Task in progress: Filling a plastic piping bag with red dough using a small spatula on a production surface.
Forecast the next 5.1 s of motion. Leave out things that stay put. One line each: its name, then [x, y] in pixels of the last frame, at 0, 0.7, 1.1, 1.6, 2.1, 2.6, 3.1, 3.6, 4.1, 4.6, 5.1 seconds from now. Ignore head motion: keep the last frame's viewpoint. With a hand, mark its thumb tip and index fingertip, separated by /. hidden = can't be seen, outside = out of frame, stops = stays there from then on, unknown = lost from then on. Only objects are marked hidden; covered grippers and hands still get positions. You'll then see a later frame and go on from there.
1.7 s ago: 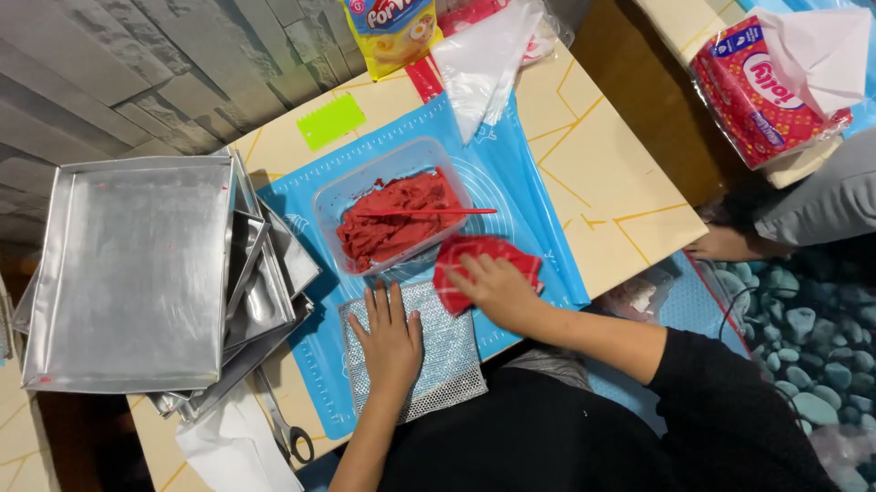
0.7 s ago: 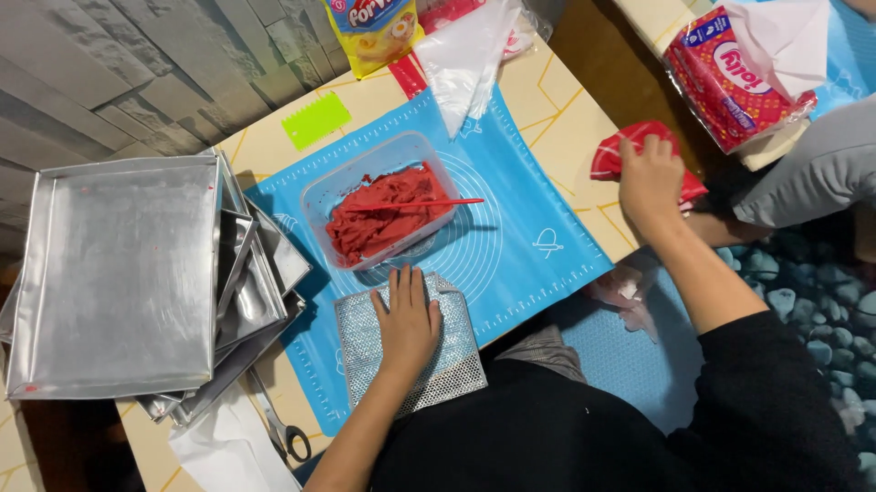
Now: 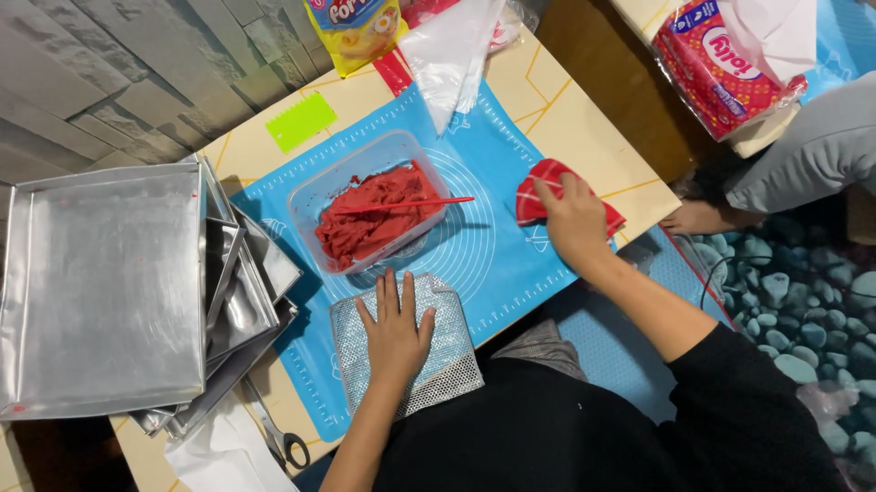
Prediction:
red checkered cloth: [564, 198] [625, 170] [618, 160] [653, 136] [560, 229] [647, 166] [549, 119] [526, 123] stops
silver mesh cloth: [408, 347] [412, 349] [495, 294] [550, 182] [544, 179] [556, 150] [529, 168] stops
left hand: [434, 308]/[408, 273] [399, 303]/[398, 299] [481, 250]/[479, 248] [526, 144]/[524, 141] [519, 209]/[512, 181] [541, 193]/[541, 162] [538, 191]/[526, 169] [421, 325]/[396, 296] [354, 398]/[314, 386] [341, 412]/[306, 399] [341, 414]/[306, 400]
right hand: [555, 197]/[538, 184] [616, 181]/[621, 150] [618, 176]/[623, 143] [657, 140]/[669, 111] [577, 227]/[568, 226] [655, 170]/[665, 137] [513, 143]/[538, 102] [506, 247]/[493, 216] [467, 134]/[462, 125] [442, 121]/[428, 110] [434, 107]/[442, 100]

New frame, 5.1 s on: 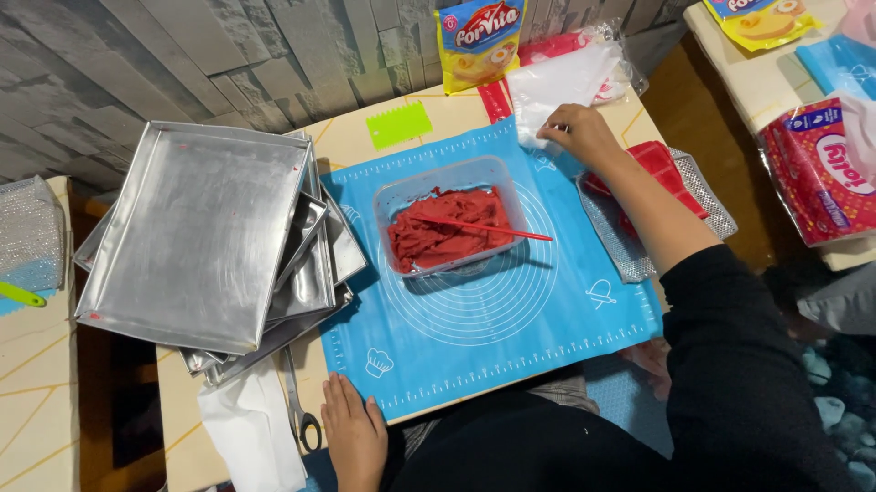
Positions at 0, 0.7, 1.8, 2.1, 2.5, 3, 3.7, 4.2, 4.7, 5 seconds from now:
clear plastic piping bag: [554, 93] [551, 101] [575, 78] [573, 78] [580, 18] outside outside [496, 194] [506, 346] [498, 343]
left hand: [370, 404]/[341, 380] [453, 186]/[450, 169] [553, 36]/[572, 25] [553, 28]/[565, 12] [547, 8]/outside outside outside [298, 250]/[316, 209] [441, 353]/[448, 300] [433, 373]/[439, 367]
right hand: [540, 136]/[549, 131] [576, 63]/[573, 65] [561, 62]/[561, 60] [561, 59]/[559, 50] [557, 83]/[552, 60] [569, 71]/[569, 51] outside [617, 169]/[607, 167] [535, 322]/[533, 332] [546, 317]/[542, 325]

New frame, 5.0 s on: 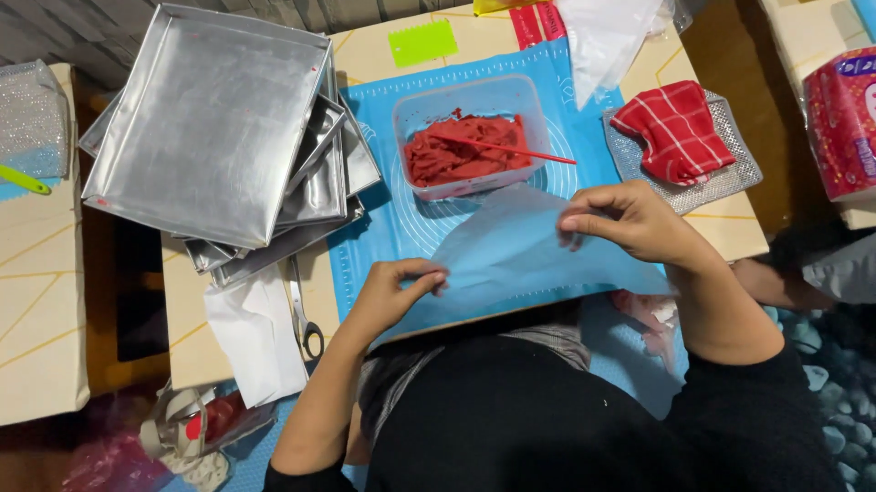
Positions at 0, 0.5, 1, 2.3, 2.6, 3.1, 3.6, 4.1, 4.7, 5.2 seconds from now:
clear plastic piping bag: [513, 253] [490, 277] [501, 262] [502, 264] [472, 246] [467, 260] [460, 254] [473, 261] [436, 262] [459, 270]
left hand: [442, 279]/[448, 275] [363, 392]/[370, 390] [441, 270]/[448, 251] [447, 260]/[443, 214] [422, 204]/[404, 169] [471, 241]/[463, 258] [465, 246]/[419, 228] [429, 293]/[437, 281] [366, 256]/[389, 261] [405, 261]/[439, 285]
right hand: [569, 226]/[563, 235] [551, 231]/[545, 240] [554, 234]/[545, 237] [511, 231]/[512, 236] [508, 231]/[512, 242] [480, 257]/[495, 253] [473, 264]/[478, 262] [531, 225]/[532, 235] [506, 263]/[512, 241] [495, 230]/[492, 235]

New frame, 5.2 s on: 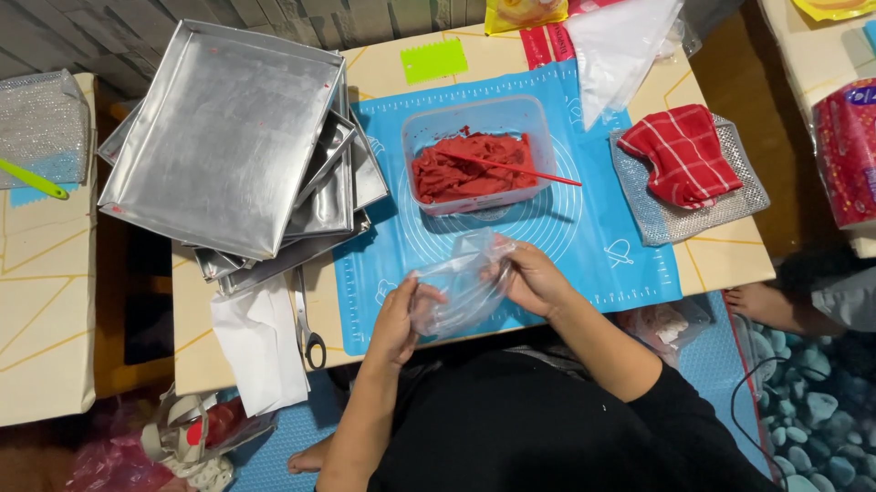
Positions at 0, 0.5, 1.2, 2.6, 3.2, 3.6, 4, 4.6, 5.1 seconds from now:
clear plastic piping bag: [460, 284] [448, 279] [491, 300] [451, 296] [439, 278] [436, 284] [426, 276] [409, 250] [450, 280]
clear plastic tub of red dough: [478, 157] [478, 157] [478, 157] [478, 157] [478, 157] [478, 157] [478, 157] [478, 157] [504, 163]
small red spatula: [512, 168] [512, 168] [512, 168] [512, 168] [512, 168] [512, 168] [512, 168] [499, 168] [532, 166]
left hand: [406, 274]/[440, 299] [373, 266]/[407, 259] [500, 324]/[528, 341] [455, 280]/[457, 268] [435, 261]/[450, 245] [422, 252]/[452, 243] [385, 240]/[414, 240] [380, 216]/[405, 213] [437, 240]/[457, 231]
right hand: [496, 245]/[493, 250] [506, 246]/[508, 232] [475, 266]/[437, 253] [463, 325]/[483, 258] [463, 275]/[450, 276] [441, 305]/[436, 279] [502, 230]/[499, 228] [547, 191]/[539, 179] [588, 168]/[581, 167]

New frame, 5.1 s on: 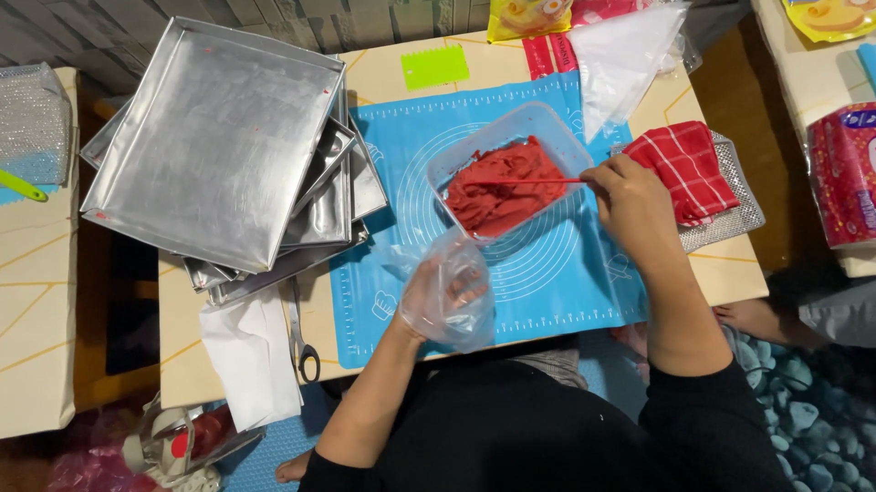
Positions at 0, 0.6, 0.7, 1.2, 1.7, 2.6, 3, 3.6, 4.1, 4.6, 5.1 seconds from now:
clear plastic piping bag: [449, 291] [443, 296] [441, 297] [434, 305] [430, 286] [422, 280] [410, 288] [443, 270] [432, 277] [432, 270] [440, 278]
small red spatula: [537, 180] [552, 177] [552, 177] [552, 177] [552, 177] [536, 174] [542, 166] [573, 169] [573, 169] [573, 169] [558, 164]
left hand: [437, 250]/[458, 242] [423, 259]/[447, 259] [422, 260]/[445, 261] [408, 247]/[436, 241] [421, 239]/[447, 240] [382, 238]/[409, 246] [393, 290]/[367, 258] [425, 260]/[425, 241] [399, 249]/[397, 227] [419, 247]/[421, 231] [445, 205]/[429, 185]
right hand: [592, 184]/[585, 183] [495, 276]/[495, 257] [471, 293]/[483, 263] [473, 284]/[475, 283] [534, 205]/[543, 196] [576, 189]/[569, 180] [581, 186]/[571, 172] [444, 291]/[434, 292] [441, 299]/[444, 274] [439, 282]/[429, 264] [584, 167]/[603, 158]

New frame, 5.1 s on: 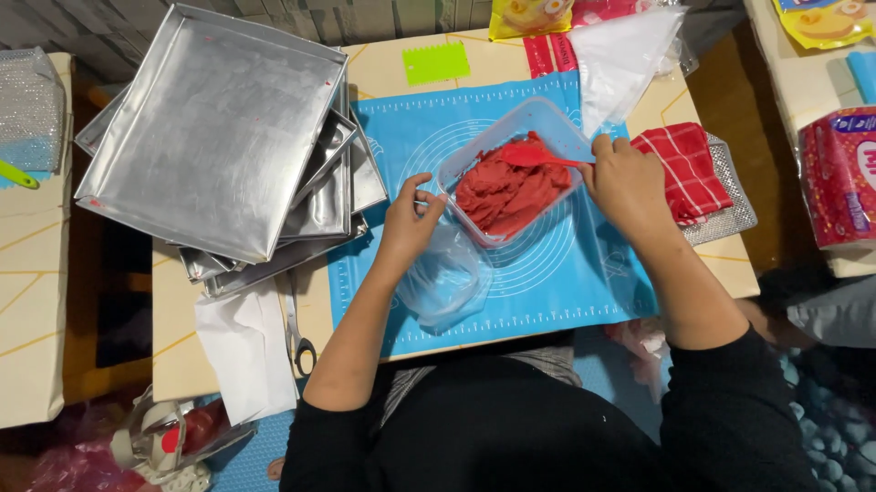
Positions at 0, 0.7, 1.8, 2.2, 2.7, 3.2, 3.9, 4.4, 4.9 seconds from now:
clear plastic tub of red dough: [516, 175] [518, 174] [515, 176] [513, 179] [512, 189] [515, 195] stops
small red spatula: [558, 161] [520, 179] [563, 147] [520, 154] [517, 182] [541, 187] [527, 218] [527, 209] [529, 196]
left hand: [445, 200]/[430, 180] [446, 188]/[440, 163] [440, 157]/[443, 141] [441, 157]/[442, 140] [438, 159]/[442, 146] [457, 180]/[444, 141] [459, 216]/[438, 156] [461, 223]/[448, 153] [459, 225]/[446, 156]
right hand: [585, 165]/[604, 156] [555, 201]/[535, 188] [597, 152]/[591, 156] [549, 164]/[537, 157] [539, 184]/[526, 182] [564, 197]/[556, 188] [542, 214]/[543, 220] [544, 203]/[546, 204] [544, 194]/[553, 194]

